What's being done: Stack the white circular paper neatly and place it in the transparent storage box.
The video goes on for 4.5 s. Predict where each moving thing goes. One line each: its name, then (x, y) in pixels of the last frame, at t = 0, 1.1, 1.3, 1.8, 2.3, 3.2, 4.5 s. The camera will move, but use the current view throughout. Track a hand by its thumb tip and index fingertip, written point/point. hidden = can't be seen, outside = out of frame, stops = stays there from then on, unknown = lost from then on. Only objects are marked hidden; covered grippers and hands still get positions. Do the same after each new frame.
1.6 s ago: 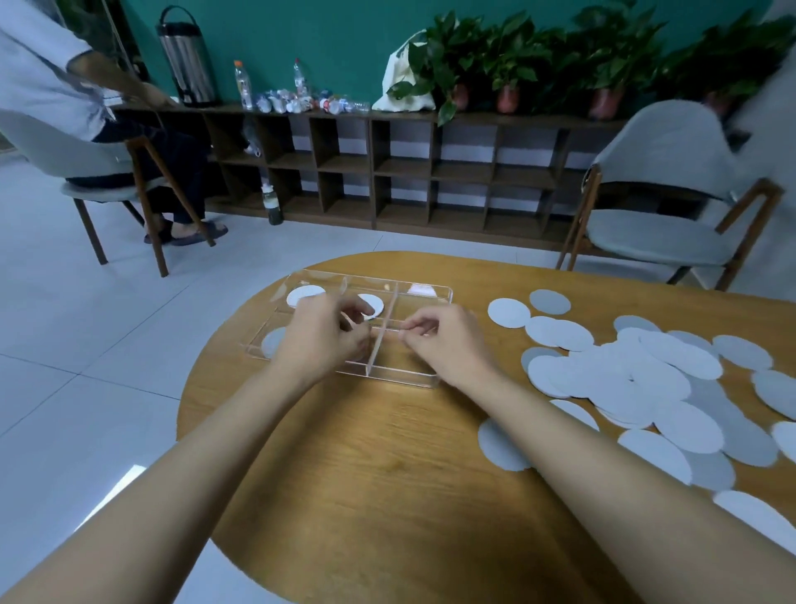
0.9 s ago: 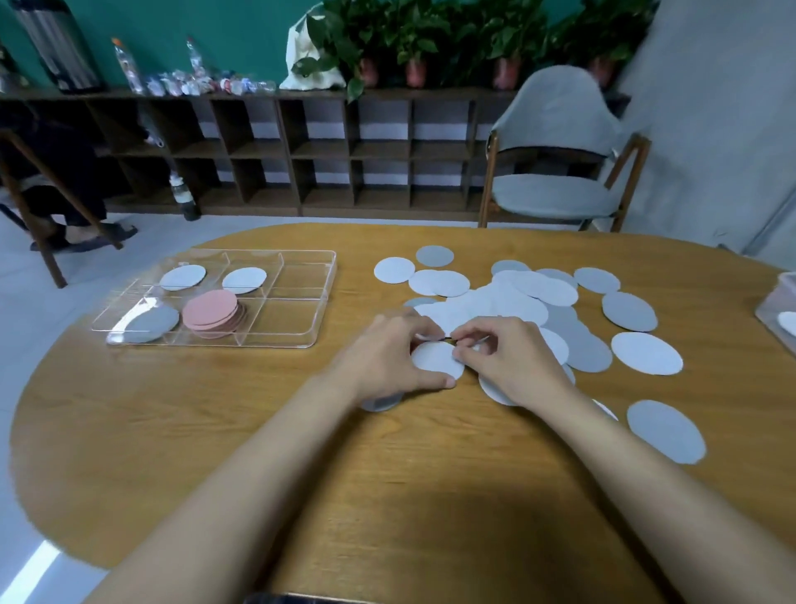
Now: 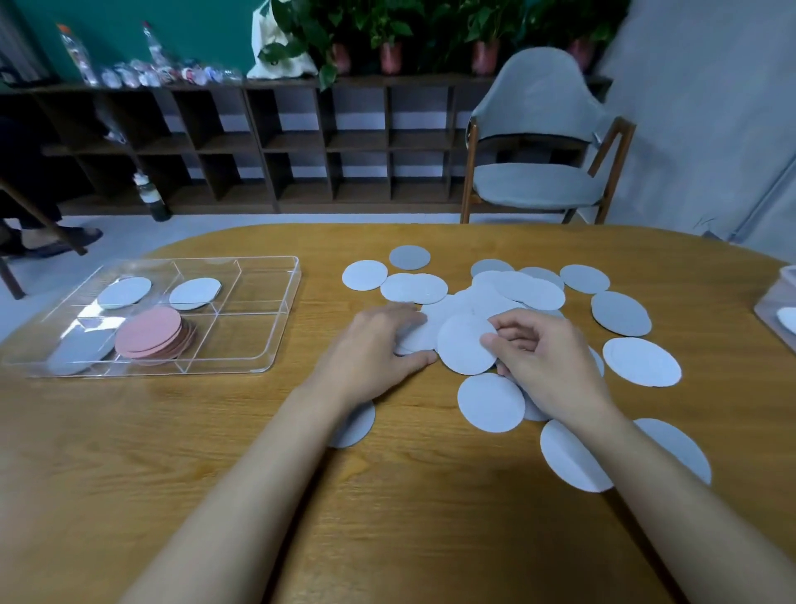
stack of white paper circles: (468, 342) (460, 347) (467, 341) (452, 344) (494, 334) (466, 345) (471, 346)
white paper circle: hidden (409, 340) (413, 339) (440, 344) hidden hidden hidden
white paper circle: (490, 402) (490, 402) (490, 402) (490, 402) (484, 404) (460, 346) hidden
left hand: (435, 355)/(425, 321) (439, 350)/(427, 329) (427, 353)/(415, 340) (417, 319)/(421, 326) (503, 417)/(479, 373) (452, 344)/(448, 328) (456, 339)/(450, 321)
right hand: (486, 337)/(485, 329) (480, 344)/(475, 324) (492, 337)/(489, 317) (474, 341)/(467, 319) (517, 327)/(503, 309) (500, 332)/(472, 314) (494, 344)/(475, 322)

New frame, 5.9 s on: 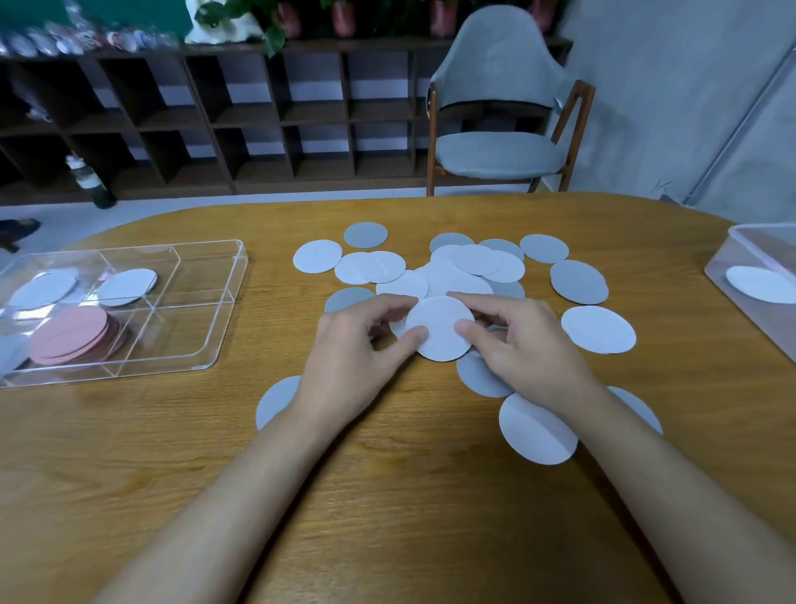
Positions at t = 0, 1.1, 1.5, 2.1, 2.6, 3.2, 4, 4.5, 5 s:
stack of white paper circles: (439, 328) (432, 328) (491, 301) (476, 311) (509, 324) (533, 294) (501, 322) (522, 313) (520, 314)
white paper circle: hidden hidden (430, 328) (466, 313) hidden hidden hidden hidden hidden
white paper circle: (487, 347) (487, 347) (487, 347) (487, 347) (487, 347) (499, 330) (497, 323) hidden hidden
white paper circle: (537, 428) (537, 428) (537, 428) (537, 428) (537, 428) (537, 428) (537, 428) (537, 427) (528, 362)
left hand: (422, 330)/(416, 303) (415, 324)/(404, 310) (432, 339)/(411, 346) (448, 315)/(440, 294) (495, 331)/(482, 296) (486, 332)/(476, 333) (474, 325)/(471, 300) (556, 473)/(548, 401) (513, 359)/(509, 365)
right hand: (463, 321)/(444, 297) (458, 319)/(439, 293) (513, 298)/(499, 272) (509, 298)/(483, 271) (527, 315)/(517, 272) (552, 294)/(548, 262) (516, 323)/(507, 271) (537, 312)/(528, 268) (536, 314)/(526, 271)

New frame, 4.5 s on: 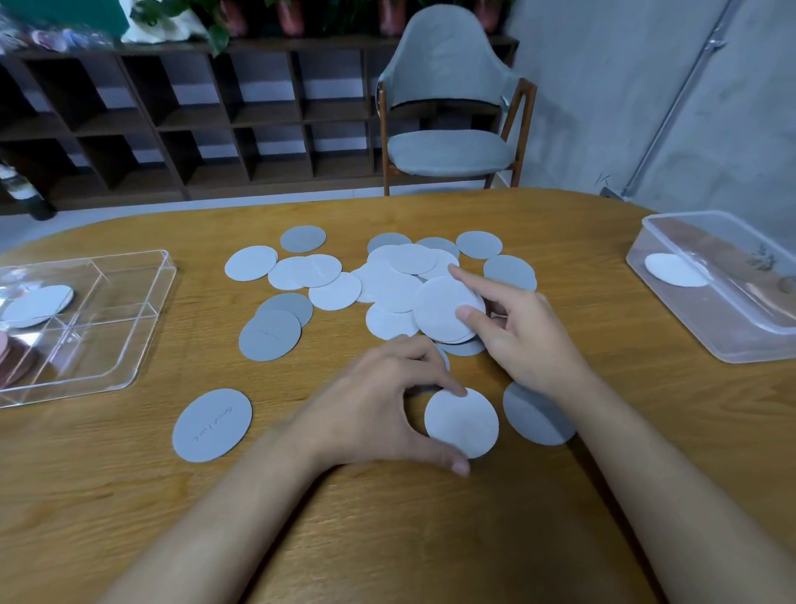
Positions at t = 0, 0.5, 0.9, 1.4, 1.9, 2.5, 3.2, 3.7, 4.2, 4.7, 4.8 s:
stack of white paper circles: (448, 310) (447, 311) (434, 322) (422, 322) (424, 322) (446, 308) (449, 305) (442, 309) (416, 322) (436, 317) (439, 316)
white paper circle: (461, 422) (452, 358) (430, 329) hidden hidden hidden hidden hidden hidden hidden hidden
white paper circle: (397, 291) (397, 291) (397, 291) (397, 291) (397, 291) (385, 306) (391, 299) (411, 328) (413, 326) hidden hidden
white paper circle: (389, 321) (389, 321) (389, 321) (389, 321) (389, 321) (389, 321) (389, 321) (389, 321) (381, 321) stops
left hand: (472, 466)/(469, 396) (432, 358)/(430, 363) (403, 328)/(395, 332) (411, 328)/(409, 295) (412, 324)/(409, 288) (382, 331)/(373, 318) (372, 305)/(357, 325) (384, 328)/(387, 336) (405, 333)/(413, 301) (397, 337)/(377, 309) (396, 336)/(374, 317)
right hand: (461, 309)/(452, 266) (461, 310)/(450, 269) (459, 305)/(429, 274) (446, 320)/(431, 273) (446, 317)/(429, 281) (467, 302)/(459, 264) (472, 300)/(464, 265) (465, 304)/(454, 268) (444, 313)/(431, 279) (457, 313)/(450, 270) (460, 310)/(453, 268)

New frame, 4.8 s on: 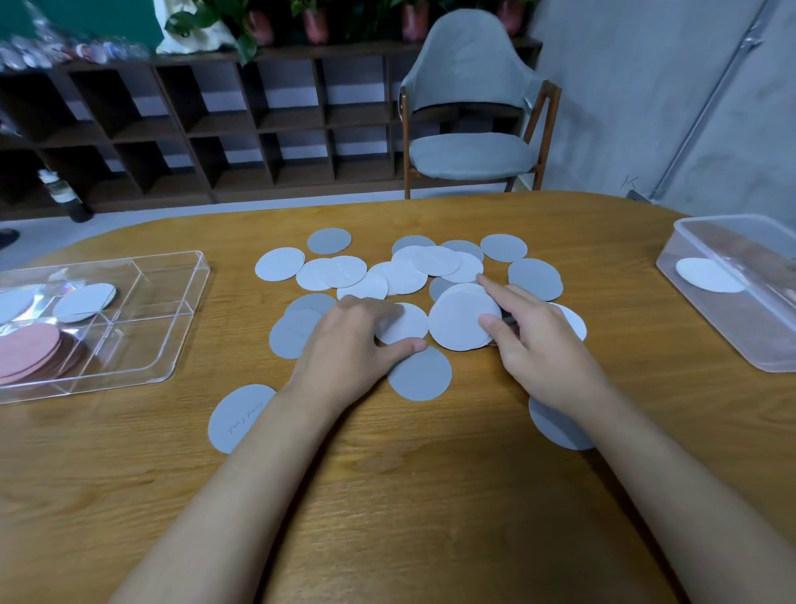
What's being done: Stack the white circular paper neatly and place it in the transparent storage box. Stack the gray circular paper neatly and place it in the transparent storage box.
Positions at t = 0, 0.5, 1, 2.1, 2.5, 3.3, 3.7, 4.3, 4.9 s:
stack of white paper circles: (464, 318) (465, 316) (471, 307) (437, 323) (398, 320) (12, 282) (55, 279) (74, 295) (75, 295)
white paper circle: (403, 324) (399, 337) (414, 336) (436, 324) hidden hidden hidden hidden hidden
left hand: (421, 337)/(399, 318) (395, 330)/(393, 301) (399, 326)/(399, 319) (413, 324)/(414, 287) (370, 318)/(374, 309) outside (31, 278)/(27, 288) (56, 293)/(45, 293) (151, 275)/(150, 287)
right hand: (486, 312)/(479, 271) (486, 310)/(481, 268) (492, 306)/(492, 264) (452, 328)/(453, 279) (417, 314)/(417, 292) (34, 275)/(48, 258) (80, 272)/(93, 281) (81, 288)/(104, 277) (200, 276)/(200, 274)

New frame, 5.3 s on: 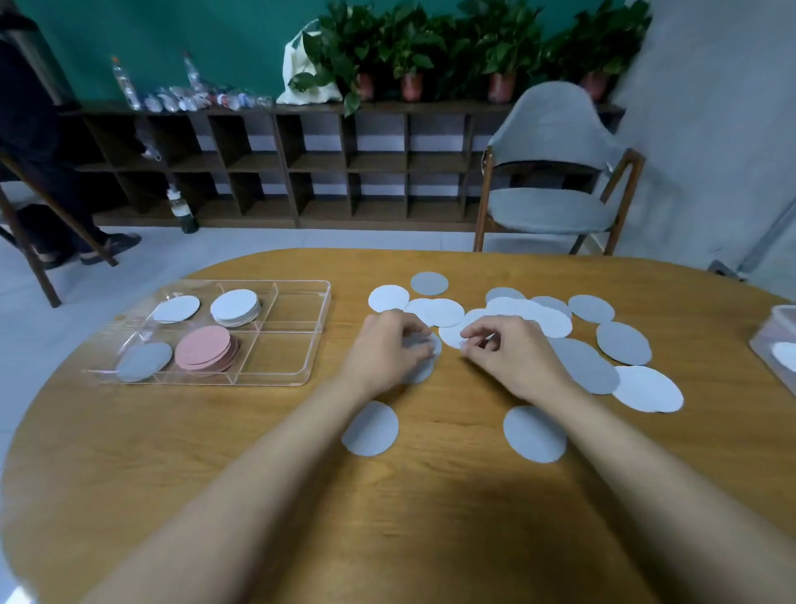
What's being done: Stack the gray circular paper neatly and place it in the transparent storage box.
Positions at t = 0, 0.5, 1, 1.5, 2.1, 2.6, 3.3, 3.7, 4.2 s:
stack of white paper circles: (458, 334) (460, 349) (475, 342) (484, 339) (470, 344) (477, 342) (484, 336) (485, 334) (469, 350)
white paper circle: (443, 313) (443, 313) (443, 313) (450, 317) (466, 341) hidden hidden hidden hidden
white paper circle: (422, 311) (422, 311) (422, 311) (422, 311) (422, 311) (427, 316) (432, 340) (444, 346) (464, 353)
left hand: (430, 345)/(428, 337) (469, 361)/(461, 347) (448, 319)/(452, 312) (452, 322)/(439, 333) (449, 336)/(454, 322) (453, 345)/(436, 313) (447, 345)/(431, 353) (443, 339)/(449, 338) (456, 333)/(451, 326)
right hand: (467, 348)/(462, 340) (476, 363)/(472, 335) (493, 343)/(488, 343) (500, 339)/(497, 311) (499, 342)/(481, 319) (495, 343)/(489, 317) (504, 339)/(498, 314) (504, 337)/(497, 313) (485, 346)/(477, 320)

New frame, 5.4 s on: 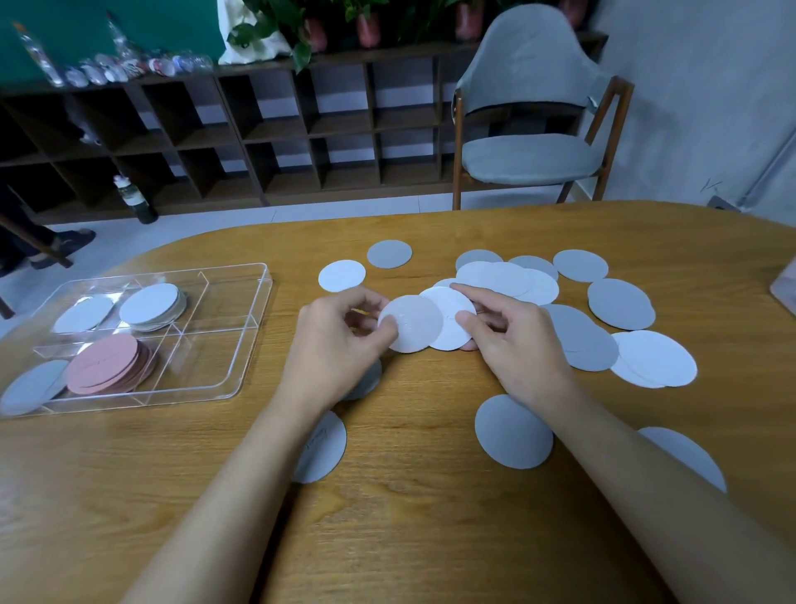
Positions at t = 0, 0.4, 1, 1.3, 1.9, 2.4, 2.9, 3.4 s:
stack of white paper circles: (446, 318) (429, 323) (437, 322) (437, 322) (446, 320) (431, 325) (511, 320) (558, 318)
white paper circle: (409, 324) (426, 323) hidden hidden hidden hidden hidden hidden
white paper circle: (341, 275) (341, 275) (346, 276) (351, 285) (414, 321) (429, 326) hidden hidden
white paper circle: (453, 290) (453, 290) (453, 290) (453, 290) (453, 290) (453, 290) (453, 290) (470, 296)
left hand: (390, 322)/(393, 320) (411, 322)/(407, 304) (362, 296)/(348, 267) (364, 289)/(345, 292) (396, 322)/(395, 324) (419, 326)/(413, 310) (432, 337)/(439, 314) (481, 317)/(470, 288)
right hand: (467, 313)/(456, 281) (453, 314)/(444, 284) (459, 318)/(448, 283) (460, 317)/(449, 282) (466, 312)/(452, 280) (449, 324)/(441, 285) (532, 315)/(517, 282) (586, 315)/(576, 278)

